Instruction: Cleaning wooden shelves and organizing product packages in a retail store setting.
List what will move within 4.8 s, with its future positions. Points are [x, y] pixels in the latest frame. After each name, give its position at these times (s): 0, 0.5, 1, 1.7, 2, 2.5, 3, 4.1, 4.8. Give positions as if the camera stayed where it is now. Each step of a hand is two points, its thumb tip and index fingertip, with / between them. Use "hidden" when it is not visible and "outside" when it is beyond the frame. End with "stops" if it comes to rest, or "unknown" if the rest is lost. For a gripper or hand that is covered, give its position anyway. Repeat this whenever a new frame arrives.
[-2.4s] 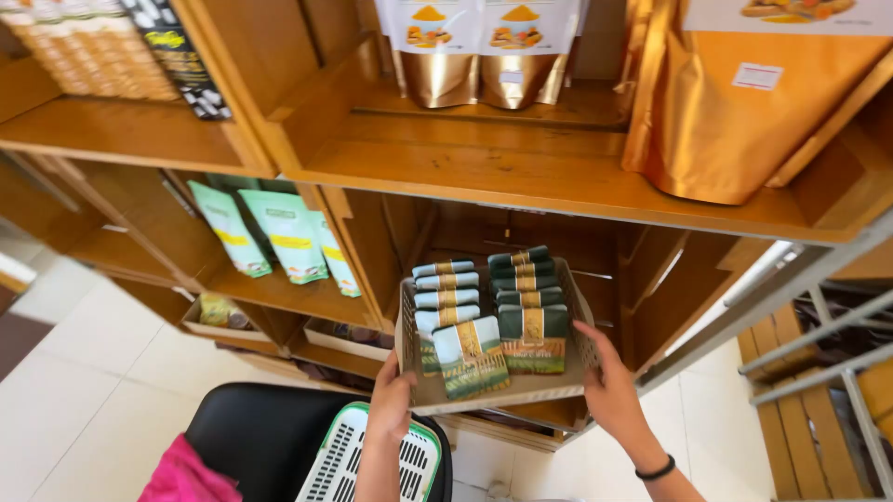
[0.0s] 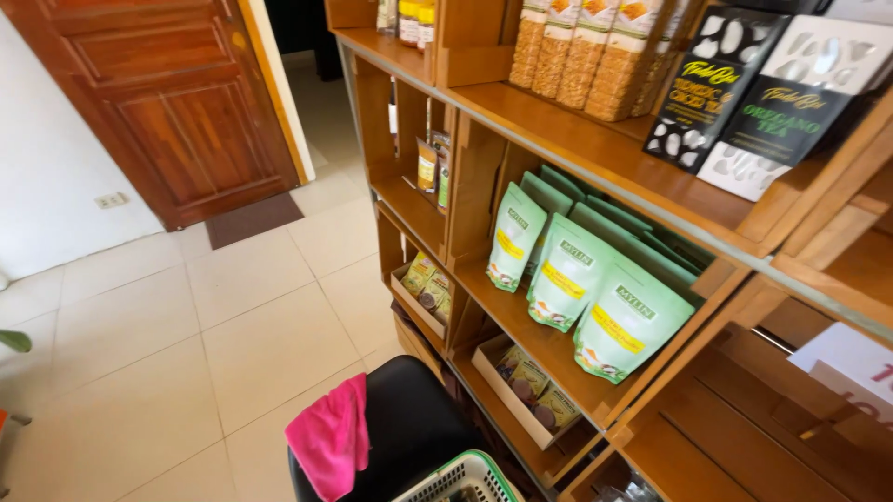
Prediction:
pink cleaning cloth: [332, 434] [332, 434] [472, 483] [734, 496] [634, 403] [618, 431] outside [595, 421] [645, 400]

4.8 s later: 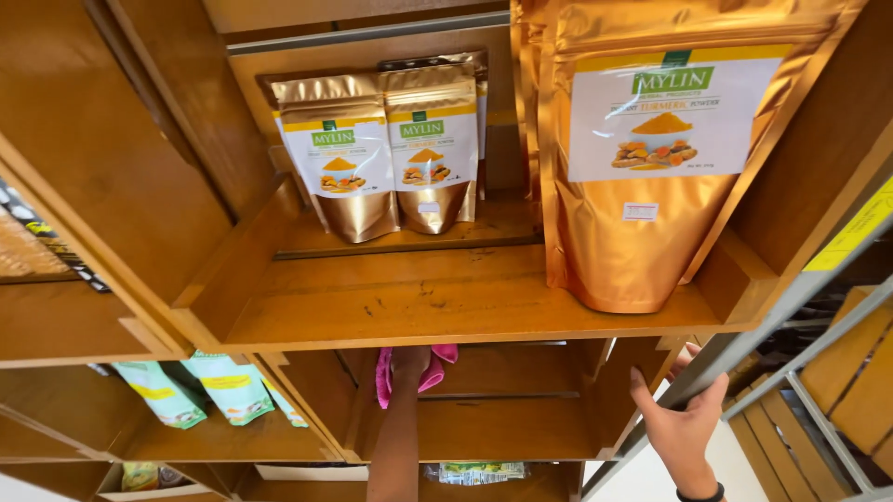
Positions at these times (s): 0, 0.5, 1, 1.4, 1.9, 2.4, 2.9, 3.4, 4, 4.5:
pink cleaning cloth: [412, 370] [430, 421] [525, 385] [530, 388] [578, 428] [610, 386] [616, 368] [613, 370] [612, 390] [560, 391]
left hand: [425, 326]/[416, 315] [461, 417]/[442, 392] [563, 354]/[555, 338] [564, 358]/[560, 342] [590, 424]/[595, 409] [602, 333]/[606, 326] [611, 297]/[612, 293] [603, 317]/[604, 316] [621, 330]/[617, 315] [567, 371]/[572, 351]
right hand: [634, 377]/[691, 347] [629, 376]/[685, 346] [639, 381]/[691, 353] [639, 379]/[687, 352] [645, 386]/[692, 357] [688, 386]/[687, 366] [689, 379]/[689, 360] [684, 371]/[688, 353] [687, 368]/[692, 350] [688, 367]/[695, 349]

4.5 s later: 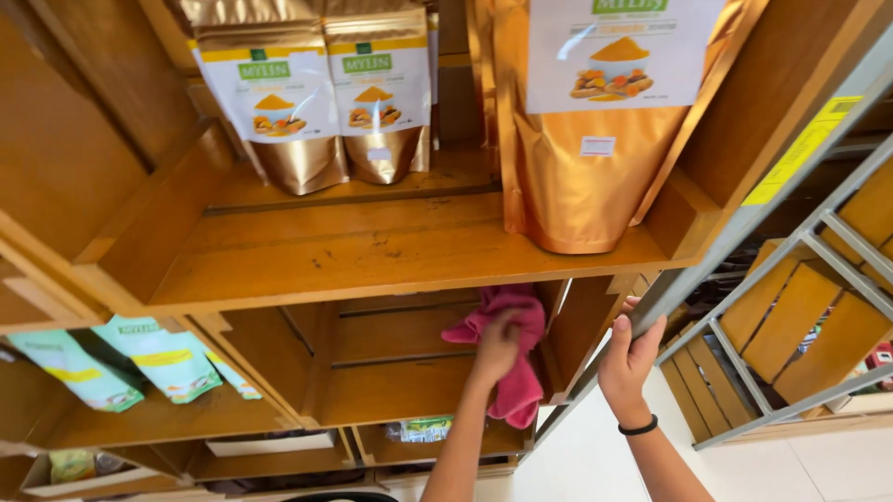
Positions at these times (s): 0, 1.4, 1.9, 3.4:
pink cleaning cloth: [508, 349] [370, 363] [438, 336] [358, 313]
left hand: [515, 329]/[520, 310] [419, 343]/[405, 331] [516, 304]/[513, 286] [385, 299]/[373, 290]
right hand: [623, 321]/[631, 304] [616, 312]/[624, 299] [608, 308]/[617, 294] [584, 331]/[594, 310]

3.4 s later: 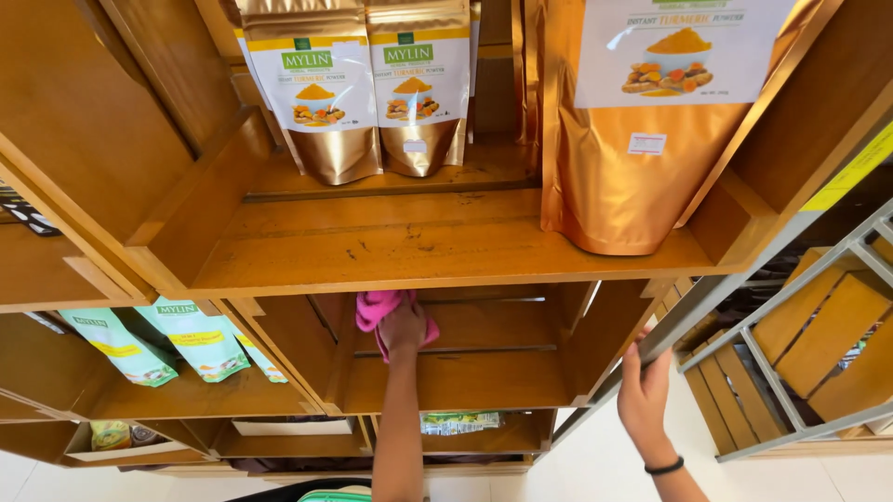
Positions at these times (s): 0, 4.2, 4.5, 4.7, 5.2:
beige perforated plastic basket: hidden hidden outside [405, 468] [439, 356]
pink cleaning cloth: [391, 318] outside outside outside hidden
bunch of light blue packets: hidden hidden outside [331, 497] [390, 342]
bunch of dark green packets: hidden hidden [429, 501] [451, 459] [476, 336]

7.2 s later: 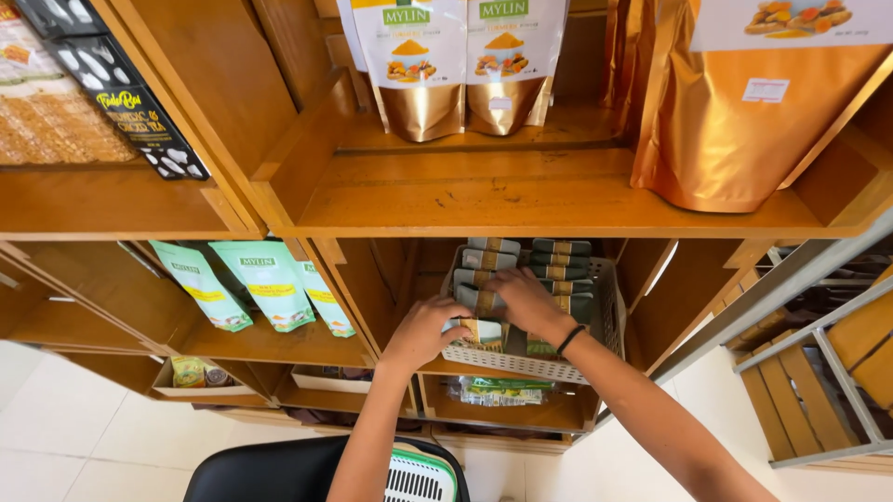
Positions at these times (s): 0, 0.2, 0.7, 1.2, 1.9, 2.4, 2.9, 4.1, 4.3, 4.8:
left hand: [472, 335]/[470, 316] [468, 326]/[465, 311] [468, 327]/[477, 296] [473, 346]/[477, 312] [479, 322]/[486, 275] [477, 287]/[484, 239] [467, 316]/[490, 249] [485, 272]/[447, 224] [492, 328]/[482, 252] [484, 320]/[478, 250]
right hand: [501, 313]/[486, 288] [497, 306]/[485, 282] [496, 282]/[486, 266] [497, 296]/[484, 286] [503, 257]/[500, 243] [519, 244]/[522, 237] [497, 353]/[501, 343] [508, 236]/[510, 224] [542, 314]/[534, 266] [554, 333]/[553, 275]

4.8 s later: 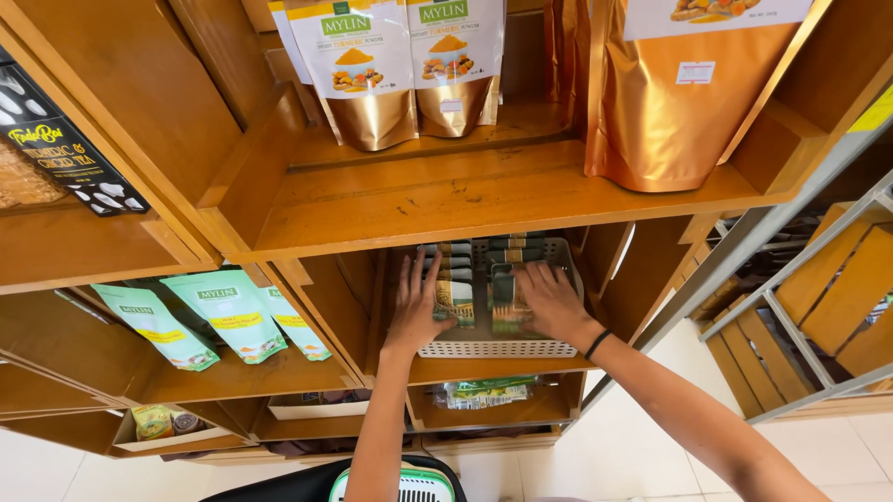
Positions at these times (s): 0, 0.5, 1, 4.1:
bunch of dark green packets: [518, 286] [517, 276] [519, 270] [508, 263]
left hand: [456, 323]/[442, 255] [469, 309]/[431, 249] [508, 262]/[478, 259] outside
right hand: [525, 327]/[517, 271] [521, 312]/[515, 243] [568, 224]/[556, 223] outside

